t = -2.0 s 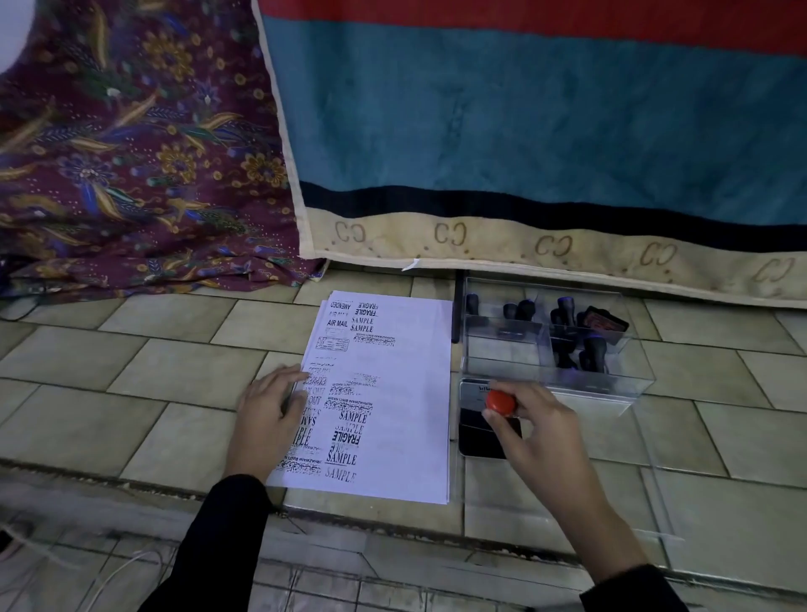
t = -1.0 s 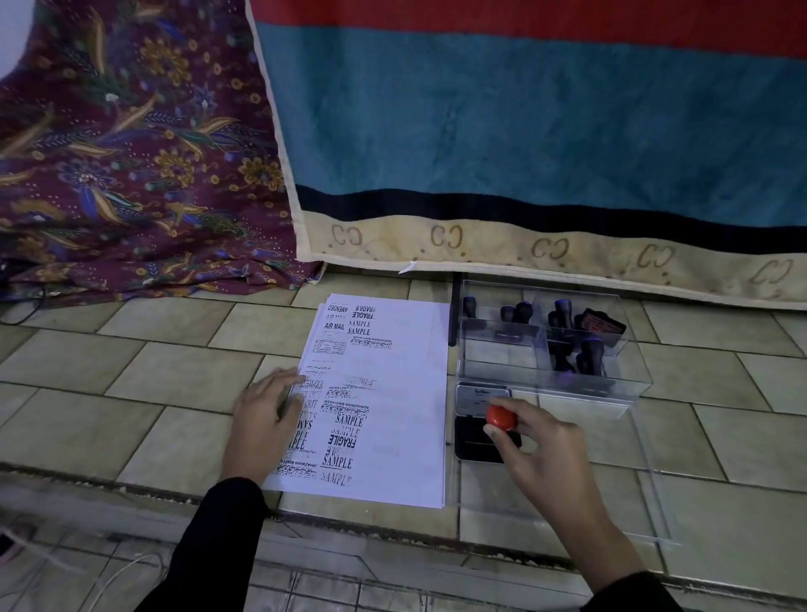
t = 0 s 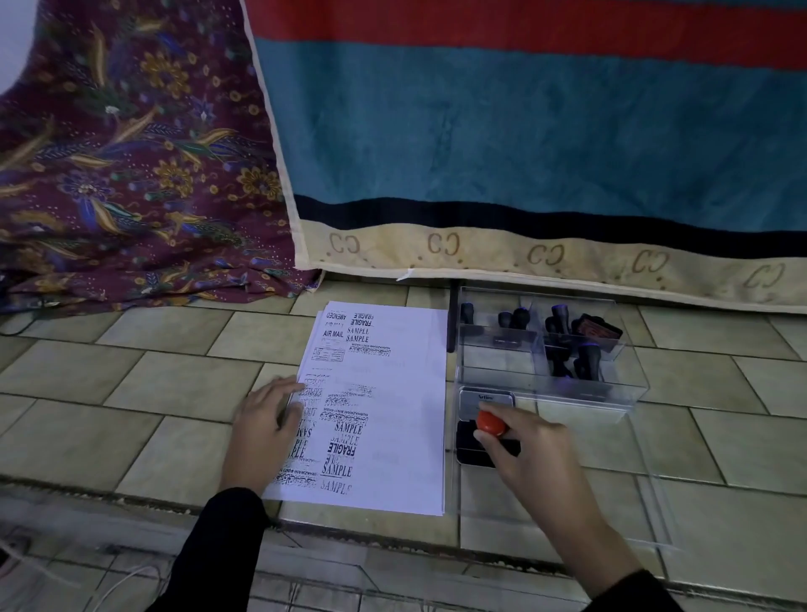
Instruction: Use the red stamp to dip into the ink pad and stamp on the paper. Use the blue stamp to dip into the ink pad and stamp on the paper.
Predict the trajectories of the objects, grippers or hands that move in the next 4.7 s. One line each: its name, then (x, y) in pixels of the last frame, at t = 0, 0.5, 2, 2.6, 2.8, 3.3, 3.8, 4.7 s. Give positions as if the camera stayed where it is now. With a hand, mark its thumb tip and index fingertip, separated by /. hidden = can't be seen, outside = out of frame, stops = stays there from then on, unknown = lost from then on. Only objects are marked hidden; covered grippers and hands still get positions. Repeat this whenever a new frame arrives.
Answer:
red-topped stamp with orange label: (489, 429) (358, 354) (362, 347) (597, 334) (600, 344) (594, 368) stops
right hand: (472, 442)/(477, 409) (352, 355)/(357, 334) (359, 343)/(365, 322) (597, 331)/(600, 322) (598, 342)/(600, 332) (606, 350)/(610, 344) (612, 345)/(602, 341) (507, 312)/(504, 307)

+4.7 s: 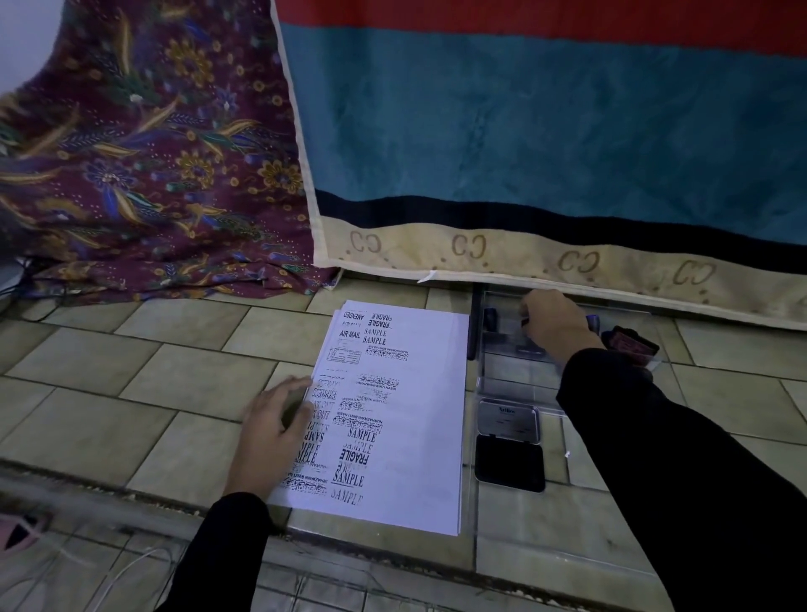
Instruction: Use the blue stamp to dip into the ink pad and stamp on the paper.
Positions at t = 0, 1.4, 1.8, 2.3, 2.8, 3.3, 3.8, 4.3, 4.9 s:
blue-topped black stamp: hidden (515, 447) (410, 361) (370, 355) (373, 356) (514, 424) (516, 459) (517, 456) (379, 345)
right hand: (533, 321)/(530, 315) (506, 460)/(502, 439) (407, 357)/(407, 345) (375, 348)/(372, 346) (378, 351)/(372, 345) (511, 424)/(510, 403) (512, 471)/(509, 442) (510, 474)/(505, 439) (377, 340)/(378, 336)

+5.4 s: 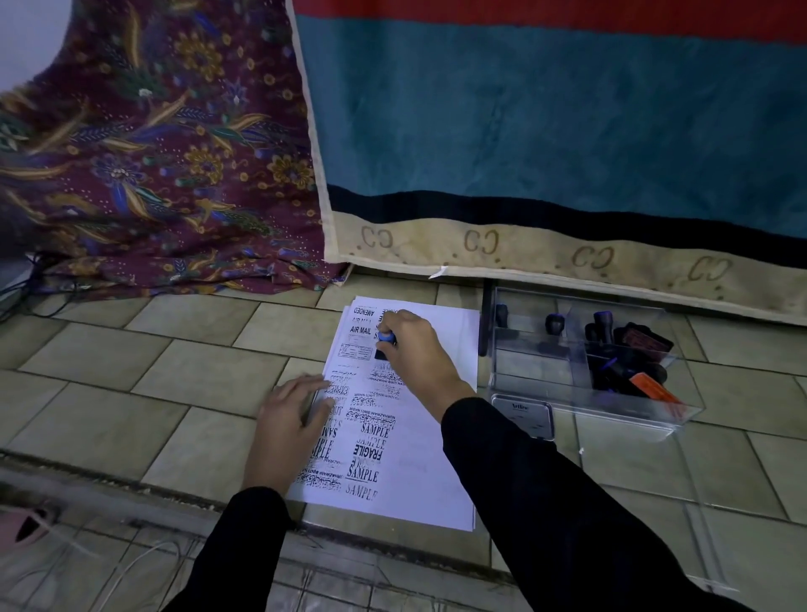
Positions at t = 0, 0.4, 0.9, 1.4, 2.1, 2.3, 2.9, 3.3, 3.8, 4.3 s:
blue-topped black stamp: (385, 344) (385, 345) (496, 314) (553, 362) (542, 375) stops
blue-topped black stamp: (502, 322) (502, 322) (502, 322) (502, 322) (502, 322) (502, 322) (504, 318) (530, 303) (542, 433) (528, 451)
right hand: (388, 341)/(387, 339) (392, 343)/(389, 343) (496, 307)/(509, 294) (549, 359)/(553, 352) (538, 307)/(533, 311) (513, 309)/(514, 312) (499, 315)/(508, 303) (527, 293)/(535, 279) (532, 438)/(531, 412) (520, 457)/(512, 434)

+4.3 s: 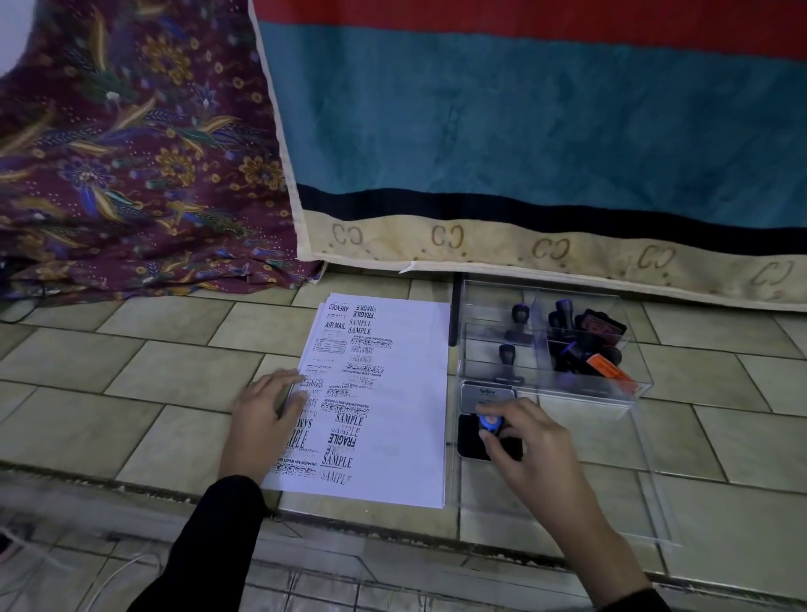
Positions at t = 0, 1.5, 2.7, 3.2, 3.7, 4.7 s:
blue-topped black stamp: (489, 428) (380, 456) (483, 425) (393, 451) (363, 459) (446, 350)
right hand: (484, 435)/(476, 414) (373, 461)/(371, 444) (478, 436)/(478, 417) (384, 454)/(387, 437) (359, 466)/(353, 448) (449, 345)/(462, 329)

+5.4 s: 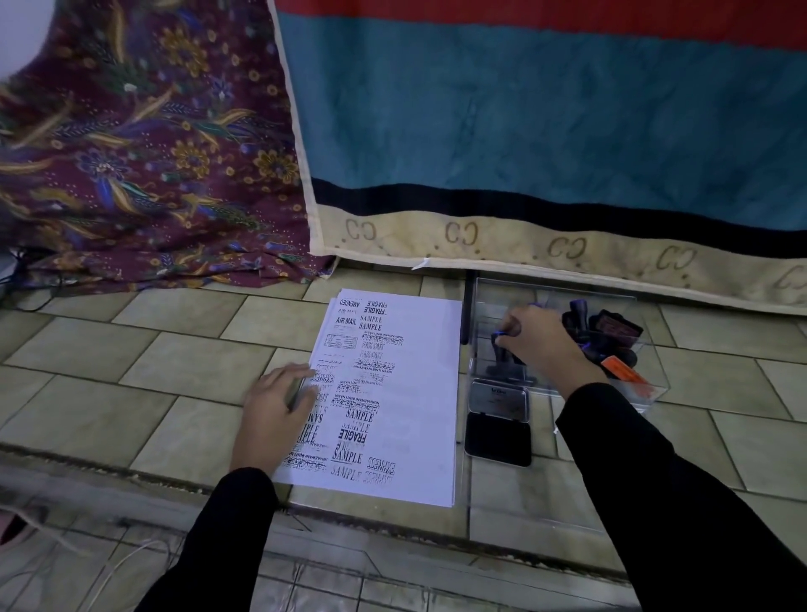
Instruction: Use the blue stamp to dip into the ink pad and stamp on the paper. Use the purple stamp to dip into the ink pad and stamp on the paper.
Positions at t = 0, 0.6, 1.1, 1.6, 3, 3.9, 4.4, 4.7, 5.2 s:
purple-topped black stamp: hidden hidden (523, 305) (507, 393) (378, 443) (501, 424) (499, 421) (500, 429) (391, 422)
right hand: (498, 337)/(503, 334) (540, 298)/(534, 301) (521, 303)/(525, 292) (498, 397)/(502, 374) (371, 445)/(363, 419) (490, 436)/(497, 408) (490, 434)/(492, 410) (488, 442)/(491, 417) (381, 422)/(383, 403)

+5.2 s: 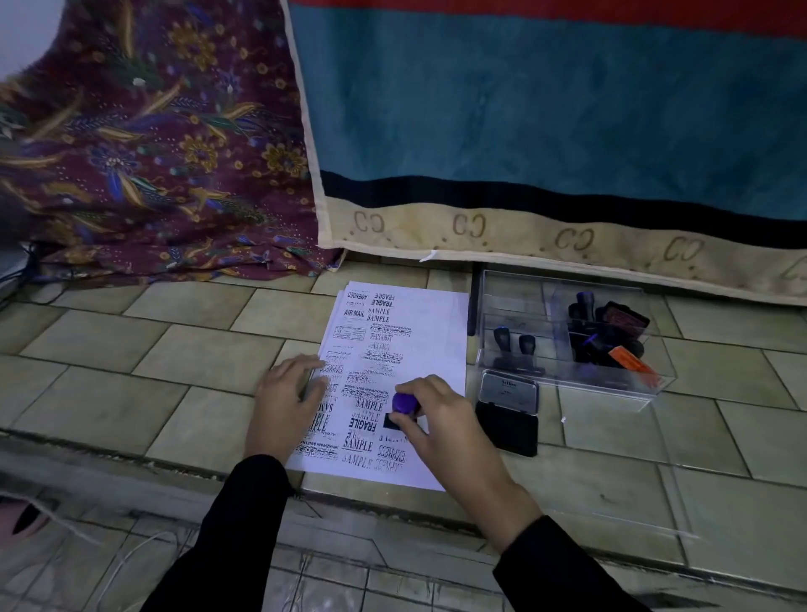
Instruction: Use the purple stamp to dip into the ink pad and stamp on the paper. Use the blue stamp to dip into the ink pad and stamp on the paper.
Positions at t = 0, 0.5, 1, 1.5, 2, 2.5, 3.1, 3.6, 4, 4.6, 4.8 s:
purple-topped black stamp: (402, 409) (390, 422) (437, 368) (533, 325) (518, 337) stops
indigo-topped black stamp: (585, 304) (585, 304) (585, 304) (585, 304) hidden hidden (574, 311) (520, 409) (512, 414) (399, 394) (395, 400)
right hand: (392, 409)/(394, 391) (382, 446)/(385, 426) (427, 374)/(436, 344) (529, 319)/(537, 309) (549, 301)/(542, 299) (584, 297)/(580, 293) (573, 315)/(576, 296) (506, 410)/(509, 395) (502, 425)/(499, 398) (391, 393)/(388, 367) (389, 397)/(384, 372)

